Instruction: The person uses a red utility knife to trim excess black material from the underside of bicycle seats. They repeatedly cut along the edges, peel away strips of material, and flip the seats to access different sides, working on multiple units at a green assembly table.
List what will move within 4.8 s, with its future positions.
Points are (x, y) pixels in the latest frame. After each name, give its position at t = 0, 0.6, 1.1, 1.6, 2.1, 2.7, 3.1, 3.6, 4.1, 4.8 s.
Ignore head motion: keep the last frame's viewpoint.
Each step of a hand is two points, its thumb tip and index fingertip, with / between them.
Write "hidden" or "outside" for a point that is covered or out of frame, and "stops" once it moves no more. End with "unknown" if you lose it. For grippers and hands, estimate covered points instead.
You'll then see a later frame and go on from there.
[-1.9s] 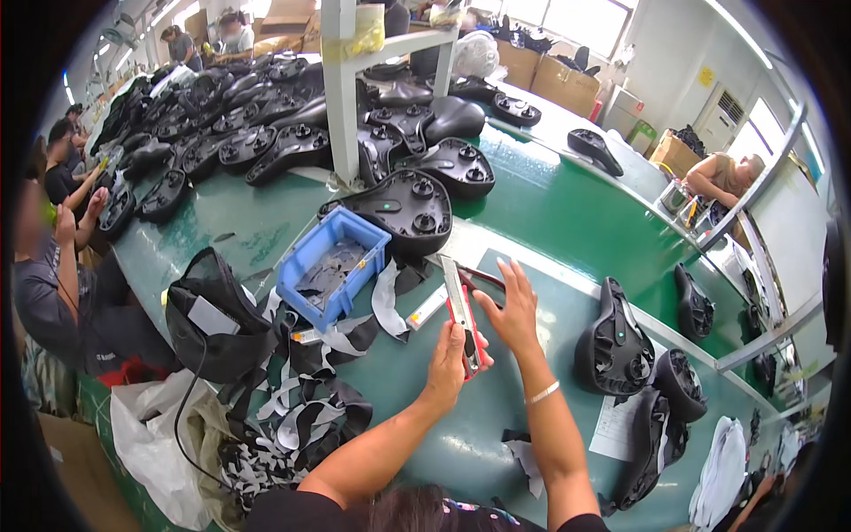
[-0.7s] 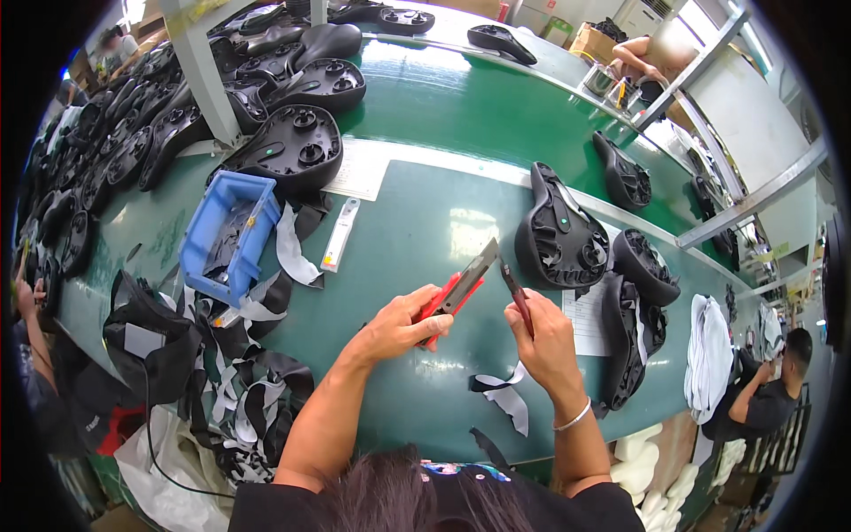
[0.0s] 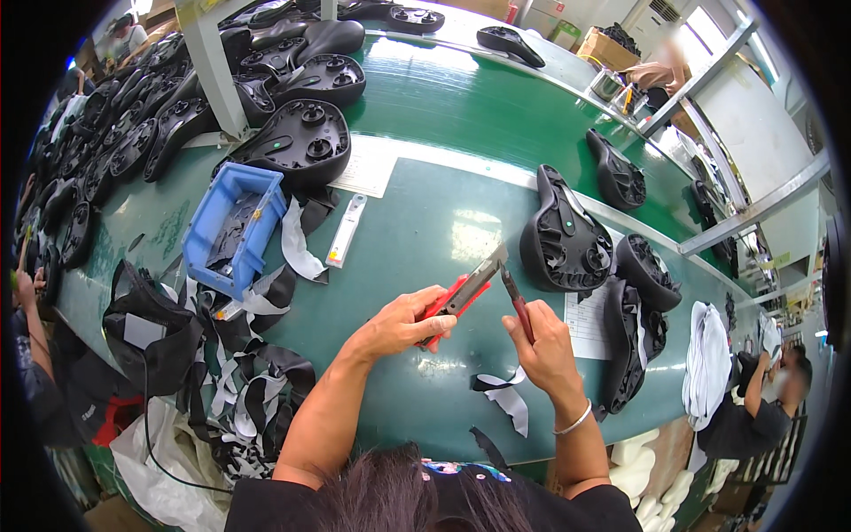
red utility knife: (460, 295) (447, 289) (415, 299) (386, 254) (617, 184) (590, 264) (531, 392) (514, 394) (496, 398) (498, 402)
red-handled pliers: (517, 301) (530, 301) (312, 188) (436, 217) stops
black bicycle seat: (617, 173) (617, 173) (617, 173) (617, 173) (589, 155) (566, 198) (437, 396) (430, 400) (416, 400) (414, 399)
left hand: (457, 319)/(452, 318) (447, 299)/(448, 304) (409, 254)/(429, 267) (378, 253)/(396, 238) (437, 285)/(444, 293) (430, 281)/(435, 264) (375, 344)/(362, 326) (470, 381)/(450, 380) (455, 383)/(436, 399) (438, 369)/(437, 391)
right hand: (506, 319)/(520, 321) (516, 310)/(522, 326) (328, 203)/(344, 193) (400, 244)/(411, 246) (600, 171)/(603, 174) (575, 259)/(579, 253) (508, 406)/(517, 386) (512, 420)/(531, 381) (517, 432)/(512, 400) (517, 431)/(513, 400)

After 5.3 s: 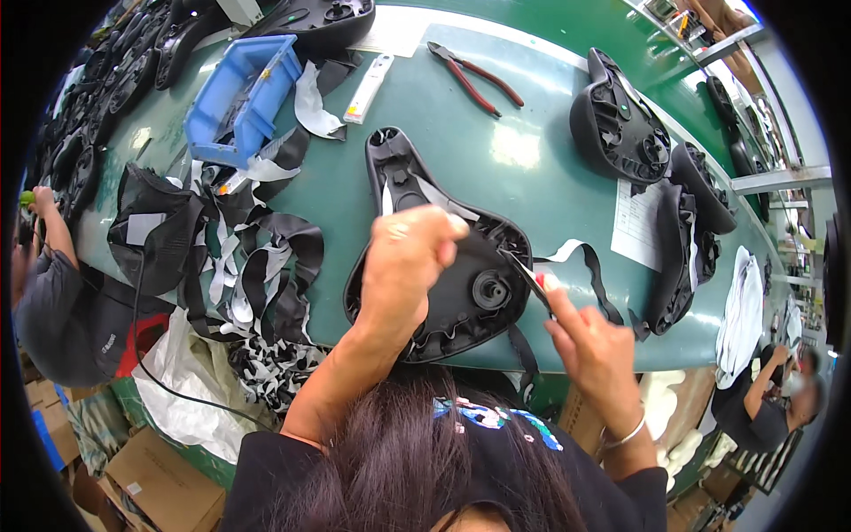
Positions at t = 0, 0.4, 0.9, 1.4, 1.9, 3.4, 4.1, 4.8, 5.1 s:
red utility knife: (535, 283) (539, 278) (538, 255) (555, 266) (542, 305) (368, 204) (349, 213) (326, 179) (611, 224)
red-handled pliers: (472, 76) (472, 76) (472, 76) (472, 76) (472, 76) (460, 185) (440, 191) (456, 114) (470, 117)
black bicycle seat: (436, 263) (441, 260) (430, 252) (438, 273) (443, 280) (438, 289) (438, 289) (438, 289) (445, 286)
black and white trim strip: (473, 237) (461, 185) (434, 125) (412, 82) (394, 81) stops
left hand: (451, 218)/(453, 245) (475, 198)/(474, 213) (489, 195)/(471, 203) (460, 194)/(441, 187) (454, 213)/(431, 211) (375, 229)/(385, 214) (346, 228)/(365, 204) (328, 168)/(365, 144) (523, 214)/(508, 193)
right hand: (548, 327)/(548, 282) (541, 311)/(552, 266) (543, 293)/(547, 241) (562, 297)/(561, 251) (546, 350)/(552, 310) (466, 226)/(470, 191) (443, 226)/(451, 249) (448, 137)/(455, 99) (602, 238)/(591, 215)

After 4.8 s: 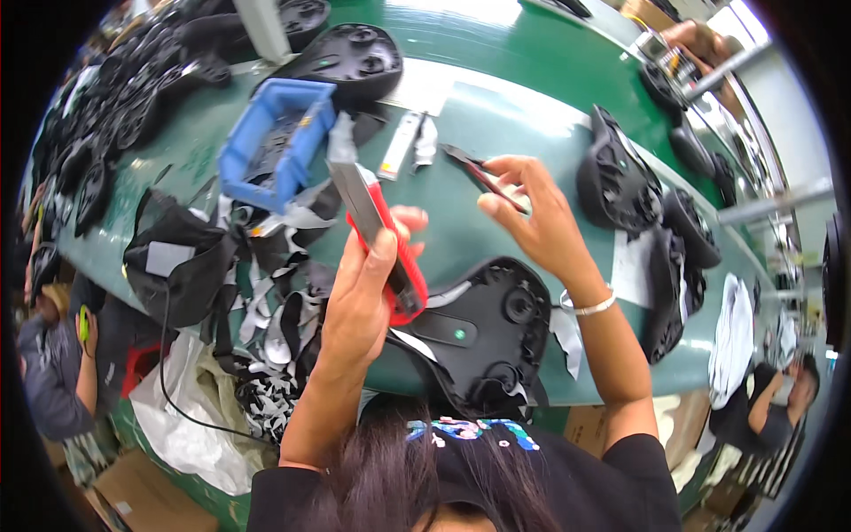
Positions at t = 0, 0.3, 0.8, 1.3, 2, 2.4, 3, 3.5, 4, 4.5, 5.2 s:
red utility knife: (382, 239) (613, 279) (571, 311) (553, 307) (557, 322) (552, 341) (579, 336) (563, 306) (581, 390) (661, 262) (590, 48)
black bicycle seat: (468, 332) (470, 334) (457, 328) (462, 331) (459, 312) (458, 301) (496, 344) (491, 294) (496, 322) (513, 221) (512, 0)
black bicycle seat: (661, 86) (661, 86) (661, 86) (661, 86) (661, 86) (661, 86) (661, 86) (661, 86) (661, 86) (661, 86) (588, 29)
black trim strip: hidden hidden hidden (500, 280) (524, 283) (488, 245) (286, 249) (419, 171) stops
left hand: (389, 232)/(414, 208) (545, 275)/(532, 256) (518, 283)/(504, 284) (509, 269)/(499, 271) (529, 278)/(518, 276) (479, 200)/(474, 221) (330, 186)/(335, 193) (474, 300)/(440, 251) (497, 357)/(443, 300) (483, 198)/(475, 176) (562, 237)/(561, 228)
right hand: (483, 205)/(488, 169) (607, 292)/(596, 271) (572, 339)/(589, 295) (567, 338)/(567, 302) (559, 351)/(570, 315) (567, 366)/(569, 328) (588, 362)/(589, 324) (562, 332)/(574, 295) (566, 393)/(587, 360) (641, 265)/(654, 261) (571, 43)/(578, 44)

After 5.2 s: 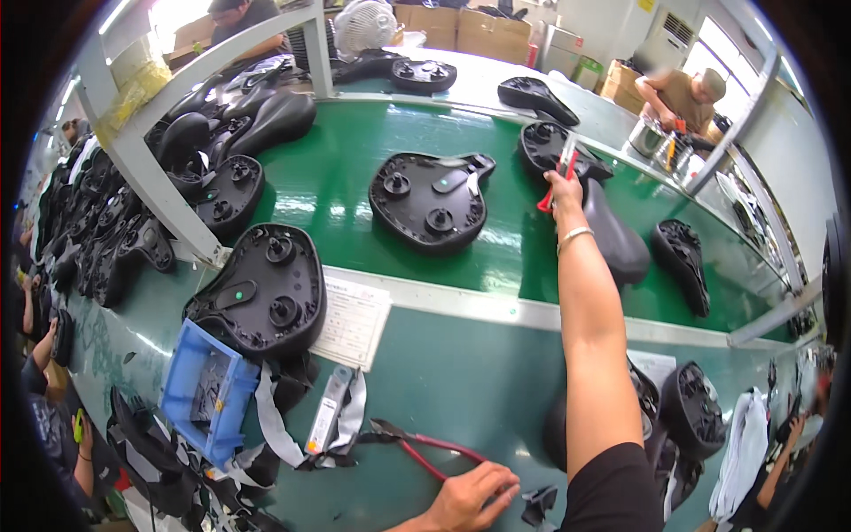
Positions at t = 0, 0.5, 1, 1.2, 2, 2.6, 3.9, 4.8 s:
red utility knife: (561, 173) (612, 311) (631, 243) (725, 348) (625, 233) (628, 323) outside outside
black bicycle seat: (556, 150) (513, 384) (494, 442) (492, 447) (498, 460) (512, 501) outside outside
smooth black bicycle seat: (616, 239) (616, 239) (578, 233) (667, 336) (693, 423) stops
black bicycle seat: (681, 262) (681, 262) (681, 262) (681, 262) (633, 242) (549, 338) (512, 390) (512, 390)
left hand: (513, 487)/(511, 478) (428, 433)/(453, 391) (439, 431)/(467, 408) (427, 430)/(470, 404) (446, 451)/(468, 417) (453, 475)/(502, 438) outside outside
right hand: (538, 171)/(546, 170) (604, 325)/(593, 300) (623, 235)/(618, 231) (721, 339)/(707, 326) (620, 222)/(624, 226) (617, 348)/(610, 321) outside outside

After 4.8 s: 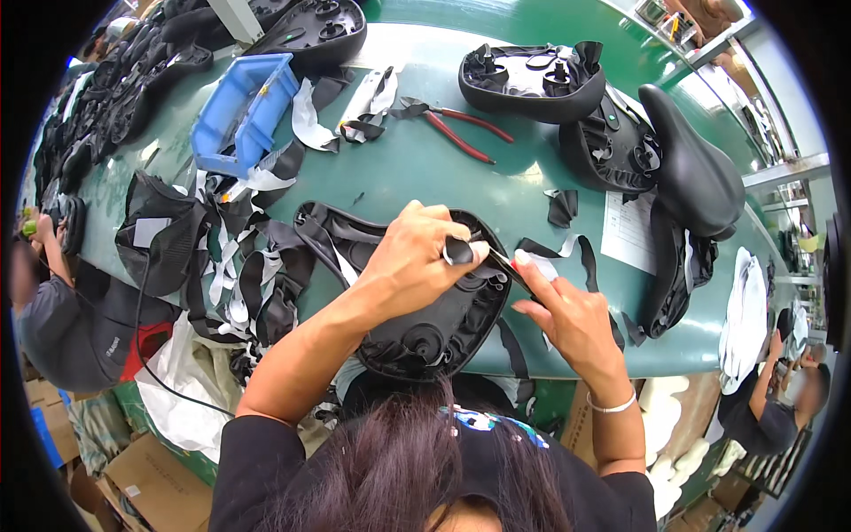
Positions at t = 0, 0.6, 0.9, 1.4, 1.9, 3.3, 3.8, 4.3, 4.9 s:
red utility knife: (512, 271) (519, 270) (540, 230) (518, 234) (551, 284) (606, 183) (534, 270) (545, 237) (567, 262)
black bicycle seat: (415, 295) (422, 260) (423, 244) (421, 236) (457, 296) outside (397, 18) stops
black bicycle seat: (532, 81) (532, 81) (532, 81) (532, 81) (532, 81) (532, 81) (440, 215) (423, 238) (409, 279)
long black trim strip: (459, 251) (464, 172) (461, 178) (416, 165) (205, 211) (353, 155) hidden hidden hidden
left hand: (481, 246)/(452, 261) (460, 162)/(442, 165) (464, 173)/(439, 174) (336, 108)/(379, 126) (130, 168)/(140, 180) (370, 127)/(381, 126) (387, 164)/(405, 165) (441, 172)/(438, 164) (368, 234)/(370, 215)
right hand: (519, 315)/(522, 262) (518, 310)/(528, 251) (539, 274)/(544, 211) (548, 268)/(534, 222) (576, 318)/(562, 267) (582, 169)/(603, 138) (511, 301)/(517, 272) (568, 263)/(539, 229) (517, 294)/(567, 233)

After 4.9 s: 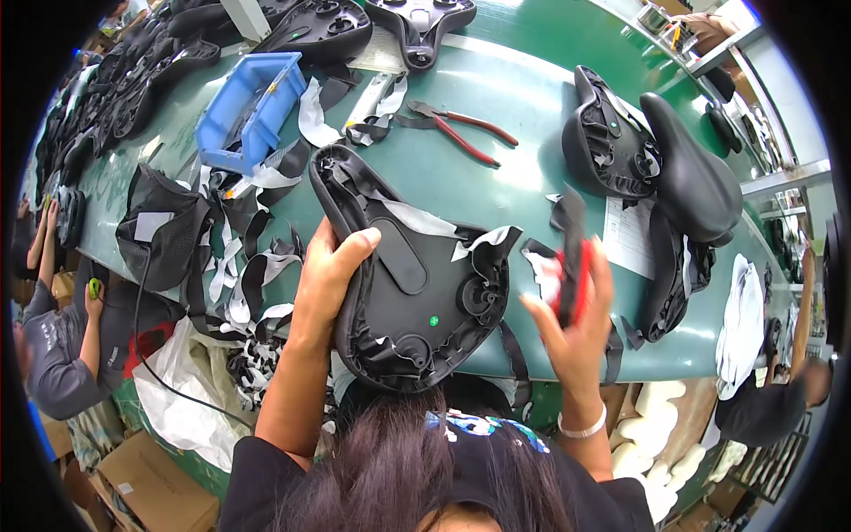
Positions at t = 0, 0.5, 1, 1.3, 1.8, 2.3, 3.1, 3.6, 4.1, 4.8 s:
red utility knife: (573, 266) (539, 240) (540, 280) (548, 272) (529, 285) (525, 233) (562, 301) (576, 270) (531, 367) (587, 157)
black bicycle seat: (415, 279) (429, 283) (447, 274) (436, 276) (448, 272) (440, 244) (477, 319) (466, 268) (487, 278) (465, 265)
long black and white trim strip: hidden (490, 242) (465, 220) (505, 243) (496, 213) (508, 208) (182, 190) (393, 188) stops
left hand: (377, 231)/(378, 213) (476, 244)/(472, 234) (419, 162)/(422, 192) (510, 238)/(494, 219) (471, 163)/(467, 189) (497, 201)/(496, 185) (166, 108)/(173, 126) (447, 273)/(430, 231) (497, 343)/(443, 261) (448, 313)/(435, 326)
right hand: (522, 297)/(574, 237) (526, 277)/(555, 213) (546, 313)/(553, 267) (550, 300)/(554, 252) (528, 328)/(543, 281) (546, 272)/(547, 227) (581, 329)/(570, 285) (576, 292)/(575, 250) (533, 384)/(554, 343) (555, 188)/(572, 156)

